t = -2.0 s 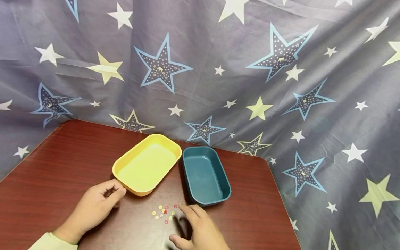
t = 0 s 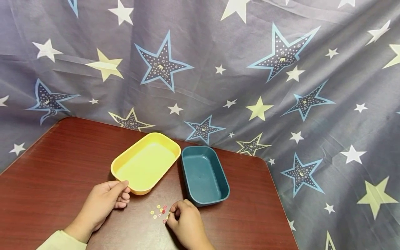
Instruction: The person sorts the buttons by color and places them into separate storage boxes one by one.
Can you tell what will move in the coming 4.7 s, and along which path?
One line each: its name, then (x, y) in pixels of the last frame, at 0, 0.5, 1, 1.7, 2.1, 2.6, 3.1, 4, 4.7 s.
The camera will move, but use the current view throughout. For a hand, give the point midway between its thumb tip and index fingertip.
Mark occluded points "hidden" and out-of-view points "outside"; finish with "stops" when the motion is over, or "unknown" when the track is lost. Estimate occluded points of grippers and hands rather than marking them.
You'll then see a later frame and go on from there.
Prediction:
small yellow button: (170, 213) (169, 214) (168, 214) (168, 204) (170, 188) (172, 170) (168, 162) (163, 153) hidden
right hand: (169, 213) (168, 215) (168, 213) (166, 203) unknown

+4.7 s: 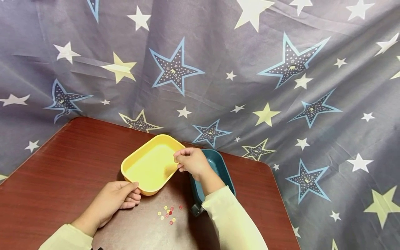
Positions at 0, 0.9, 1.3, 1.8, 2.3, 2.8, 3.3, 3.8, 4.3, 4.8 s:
right hand: (171, 158) (172, 188) (171, 207) (171, 218) (170, 219) (171, 219) (172, 220) (173, 222) (175, 218) (174, 219)

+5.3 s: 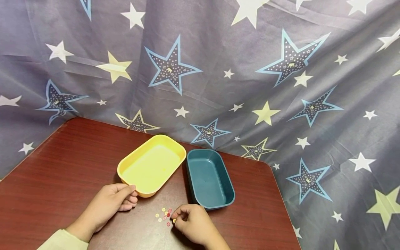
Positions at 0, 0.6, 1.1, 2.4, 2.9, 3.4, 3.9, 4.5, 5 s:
small yellow button: (174, 221) (170, 220) (173, 212) (177, 187) (178, 177) (177, 167) (173, 159) (170, 157) hidden
right hand: (172, 220) (168, 219) (170, 212) (173, 186) (174, 175) (172, 165) (169, 157) stops

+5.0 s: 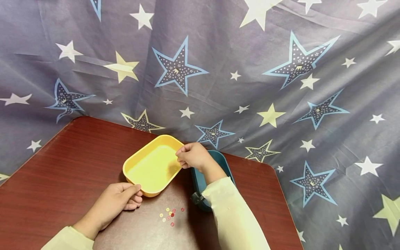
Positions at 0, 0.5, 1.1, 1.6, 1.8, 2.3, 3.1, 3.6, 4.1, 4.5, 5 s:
right hand: (173, 156) (177, 162) (173, 189) (169, 209) (167, 217) (168, 227) (170, 224) (171, 225) (173, 228) (174, 224) (172, 221)

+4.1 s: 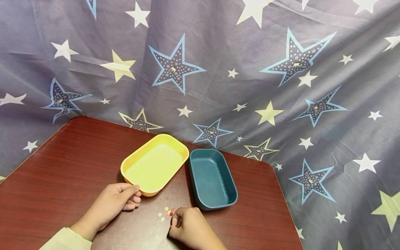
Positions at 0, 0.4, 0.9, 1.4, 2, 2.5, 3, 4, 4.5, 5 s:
small red button: hidden hidden hidden (175, 211) (185, 197) (200, 179) (203, 170) hidden hidden hidden
right hand: (171, 227) (173, 223) (171, 220) (173, 209) (182, 195) (197, 177) (200, 170) (200, 172) (193, 181) (179, 200)

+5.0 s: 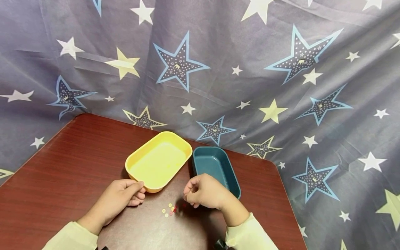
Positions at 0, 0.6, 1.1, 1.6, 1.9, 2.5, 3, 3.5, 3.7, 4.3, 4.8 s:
small yellow button: (173, 209) hidden hidden hidden hidden hidden (172, 205) (173, 196) (175, 190) (177, 171) (174, 162)
right hand: (182, 197) (170, 208) (169, 210) (169, 209) (171, 211) (174, 210) (171, 206) (172, 195) (173, 190) (174, 170) (170, 160)

